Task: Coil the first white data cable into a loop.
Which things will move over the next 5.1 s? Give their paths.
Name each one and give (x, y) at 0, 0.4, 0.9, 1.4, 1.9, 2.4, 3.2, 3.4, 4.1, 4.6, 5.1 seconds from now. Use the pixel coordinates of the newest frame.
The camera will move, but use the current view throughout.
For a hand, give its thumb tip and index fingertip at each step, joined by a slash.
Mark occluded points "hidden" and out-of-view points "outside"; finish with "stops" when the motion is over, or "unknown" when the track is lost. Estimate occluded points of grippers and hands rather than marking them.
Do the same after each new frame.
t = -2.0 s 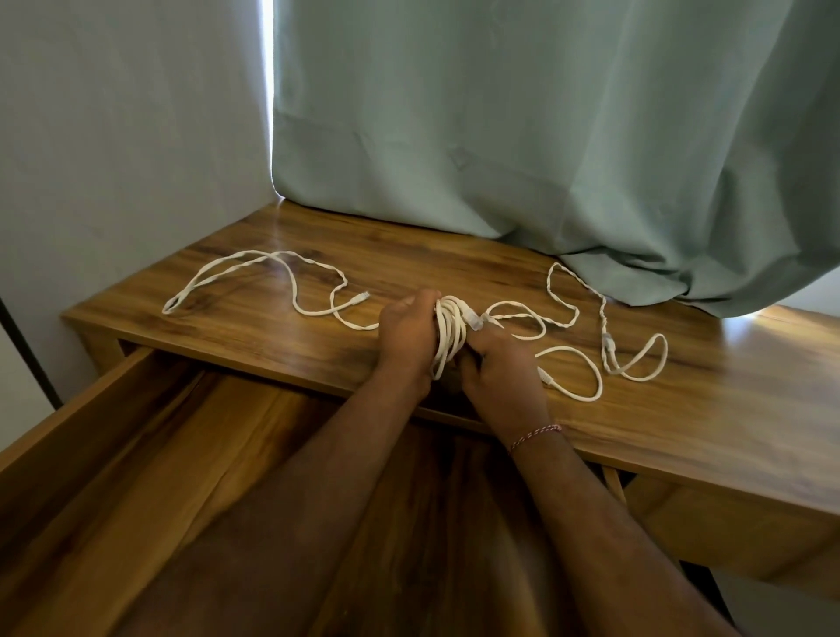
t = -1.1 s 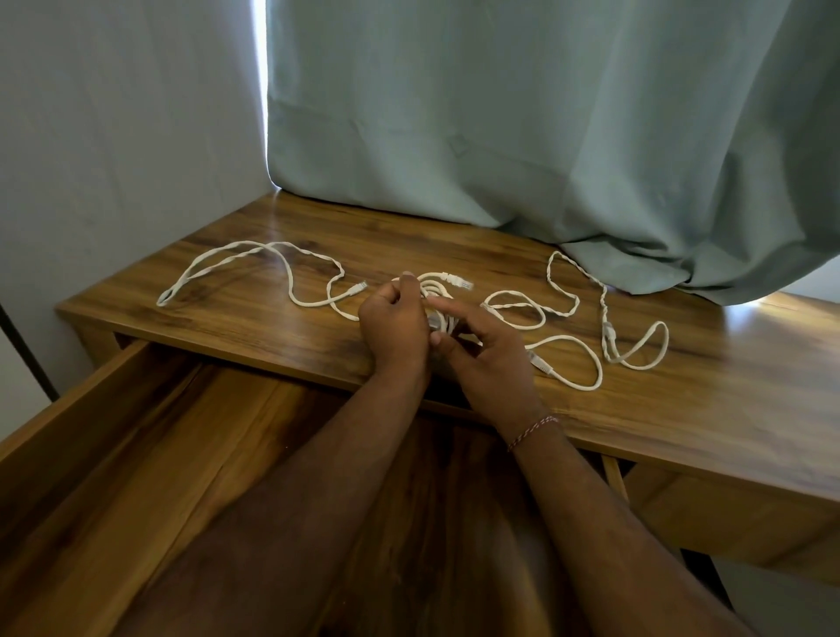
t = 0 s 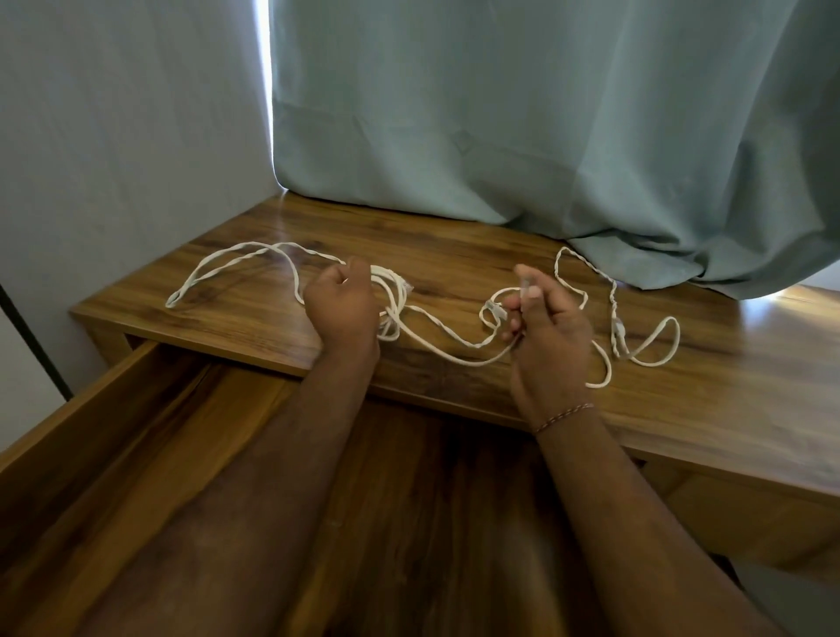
white data cable: (392, 305) (415, 312) (430, 322) (442, 324) (451, 325) (484, 334) (456, 323) (459, 332) (486, 336) (454, 316) (454, 312)
left hand: (361, 264)/(370, 290) (393, 268)/(398, 285) (418, 278)/(423, 294) (412, 258)/(434, 295) (424, 262)/(435, 305) (470, 277)/(461, 325) (432, 261)/(438, 304) (438, 265)/(447, 309) (489, 299)/(476, 318) (427, 268)/(440, 287) (411, 271)/(431, 288)
right hand: (530, 293)/(521, 271) (444, 324)/(433, 315) (455, 319)/(462, 279) (419, 333)/(455, 273) (446, 325)/(443, 297) (565, 245)/(582, 226) (483, 339)/(461, 291) (455, 316)/(451, 301) (523, 309)/(518, 306) (464, 329)/(454, 316) (473, 306)/(451, 306)

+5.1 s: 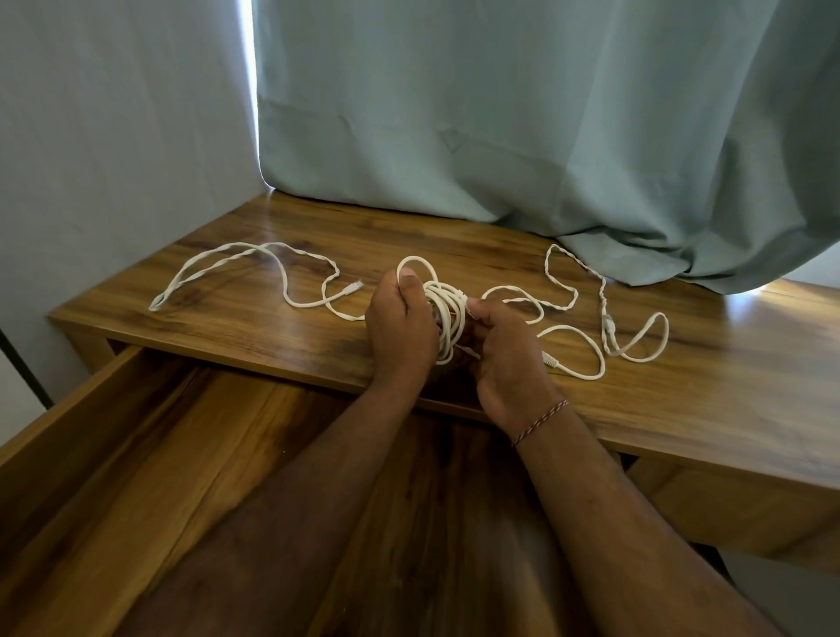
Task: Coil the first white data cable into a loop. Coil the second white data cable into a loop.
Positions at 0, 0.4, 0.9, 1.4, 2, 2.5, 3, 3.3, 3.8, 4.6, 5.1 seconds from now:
white data cable: (446, 313) (446, 308) (452, 318) (445, 319) (477, 332) (438, 306) (441, 289) (429, 270) (405, 277) (390, 260) (403, 260)
white data cable: (285, 277) (285, 277) (285, 277) (285, 277) (285, 277) (285, 277) (285, 277) (285, 277) (285, 277) (285, 277) (288, 243)
left hand: (402, 271)/(422, 288) (409, 273)/(426, 292) (439, 279)/(465, 286) (417, 264)/(440, 305) (476, 301)/(479, 307) (417, 280)/(421, 270) (417, 281)/(426, 263) (391, 269)/(372, 234) (374, 302)/(378, 276) (340, 279)/(342, 256) (374, 288)/(376, 283)
right hand: (465, 306)/(443, 307) (445, 325)/(463, 291) (442, 333)/(459, 284) (459, 301)/(457, 293) (509, 309)/(554, 286) (451, 313)/(479, 276) (428, 325)/(452, 284) (430, 296)/(438, 277) (436, 283)/(413, 251) (417, 275)/(407, 246) (413, 318)/(409, 282)

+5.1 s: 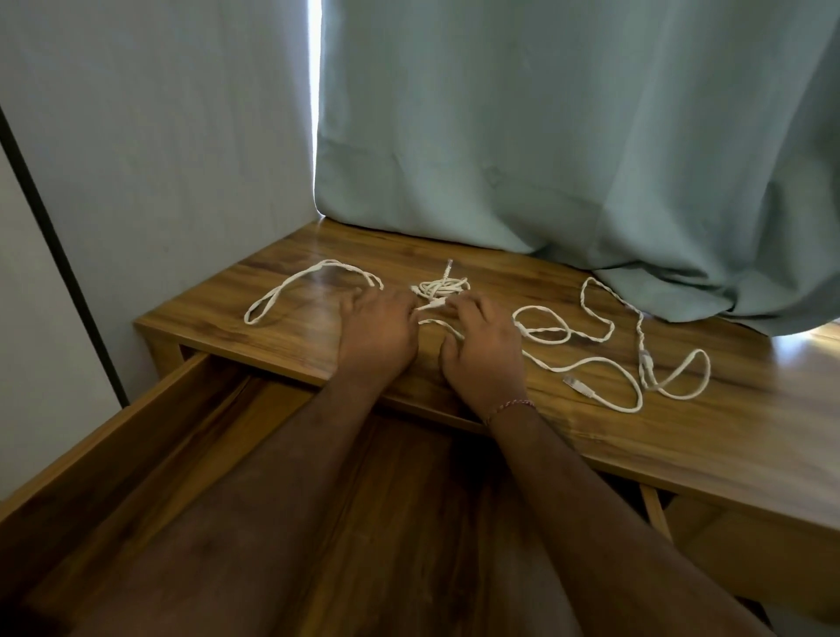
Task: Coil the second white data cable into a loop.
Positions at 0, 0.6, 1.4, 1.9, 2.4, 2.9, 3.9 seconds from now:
white data cable: (341, 267) (377, 311) (392, 328) (401, 333) (465, 342) (472, 341) (501, 364)
left hand: (416, 311)/(417, 307) (441, 338)/(450, 337) (461, 377)/(474, 367) (476, 394)/(466, 387) (454, 343)/(438, 347) (466, 325)/(456, 329) (476, 371)/(468, 373)
right hand: (452, 340)/(449, 306) (462, 345)/(440, 365) (482, 326)/(455, 332) (503, 327)/(489, 302) (466, 348)/(477, 360) (460, 337)/(470, 363) (527, 334)/(511, 311)

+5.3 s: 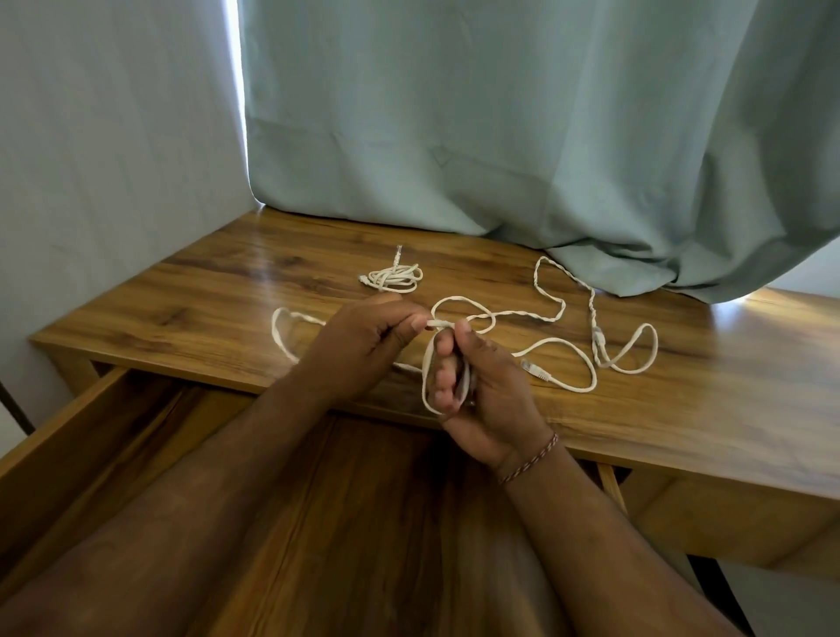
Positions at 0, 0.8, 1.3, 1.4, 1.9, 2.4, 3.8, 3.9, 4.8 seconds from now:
white data cable: (433, 349) (470, 353) (451, 335) (450, 338) (428, 363) (466, 361) (431, 355) (434, 351) (462, 363)
left hand: (419, 314)/(427, 320) (437, 377)/(426, 380) (435, 354)/(431, 345) (436, 356)/(428, 349) (426, 323)/(440, 317) (434, 350)/(435, 356) (412, 330)/(413, 329) (413, 327)/(412, 325) (441, 355)/(433, 339)
right hand: (455, 321)/(437, 349) (480, 326)/(470, 306) (449, 328)/(443, 365) (444, 326)/(439, 375) (447, 333)/(464, 384) (503, 312)/(490, 329) (425, 351)/(425, 399) (428, 347)/(428, 391) (483, 319)/(467, 316)

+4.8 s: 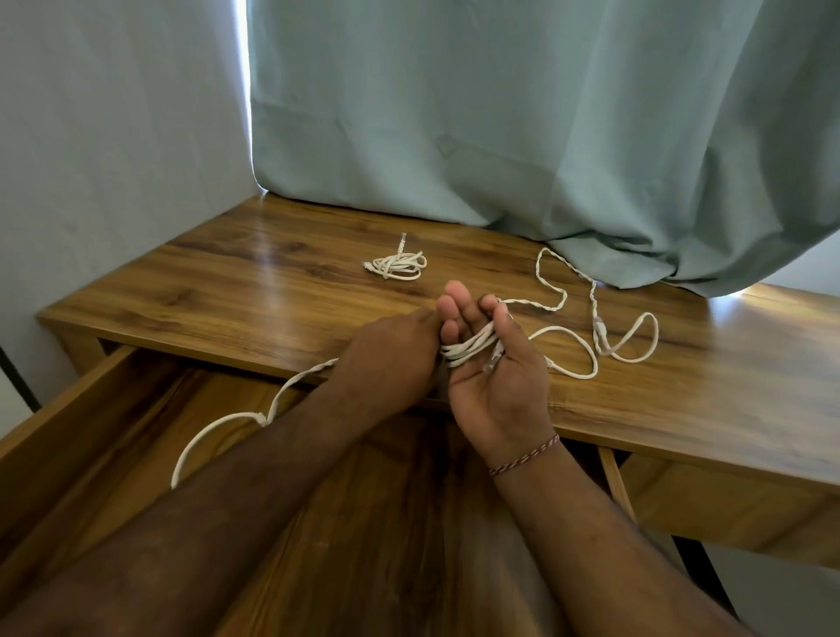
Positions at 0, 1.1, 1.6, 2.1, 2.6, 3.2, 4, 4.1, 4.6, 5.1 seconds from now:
white data cable: (469, 347) (472, 319) (428, 344) (454, 318) (538, 303) (438, 351) (487, 319) (483, 321) (462, 332) (434, 308)
left hand: (448, 339)/(440, 324) (445, 339)/(436, 336) (431, 291)/(430, 292) (442, 302)/(447, 310) (450, 369)/(453, 370) (396, 323)/(402, 325) (470, 305)/(480, 347) (466, 306)/(473, 345) (459, 310)/(467, 320) (462, 292)/(463, 312)
right hand: (491, 303)/(476, 300) (458, 310)/(456, 347) (446, 313)/(437, 357) (489, 294)/(472, 298) (514, 295)/(506, 288) (409, 361)/(437, 378) (484, 304)/(470, 339) (479, 308)/(465, 345) (448, 333)/(441, 349) (445, 337)/(443, 326)

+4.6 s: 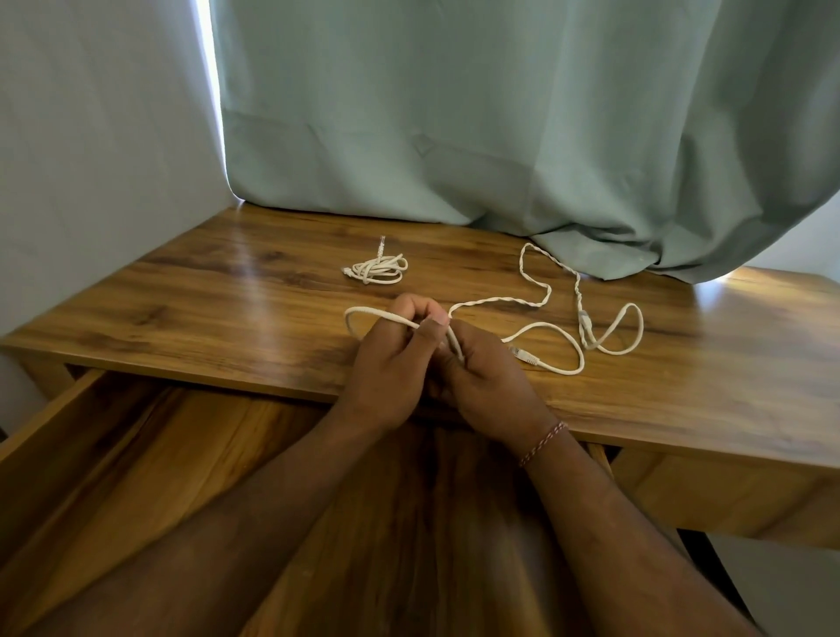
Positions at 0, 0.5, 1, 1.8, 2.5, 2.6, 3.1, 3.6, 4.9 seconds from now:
white data cable: (442, 336) (410, 313) (395, 325) (358, 339) (405, 362) (409, 364) (409, 354) (417, 336) (404, 341)
left hand: (437, 314)/(446, 324) (437, 296)/(440, 316) (407, 300)/(401, 326) (381, 302)/(366, 328) (404, 319)/(420, 338) (406, 319)/(425, 340) (404, 297)/(444, 325) (399, 294)/(427, 314) (392, 306)/(409, 317)
right hand: (428, 339)/(421, 355) (424, 343)/(422, 332) (386, 414)/(387, 345) (438, 322)/(435, 335) (424, 341)/(433, 318) (424, 344)/(443, 316) (433, 324)/(418, 312) (421, 349)/(410, 324) (405, 351)/(408, 338)

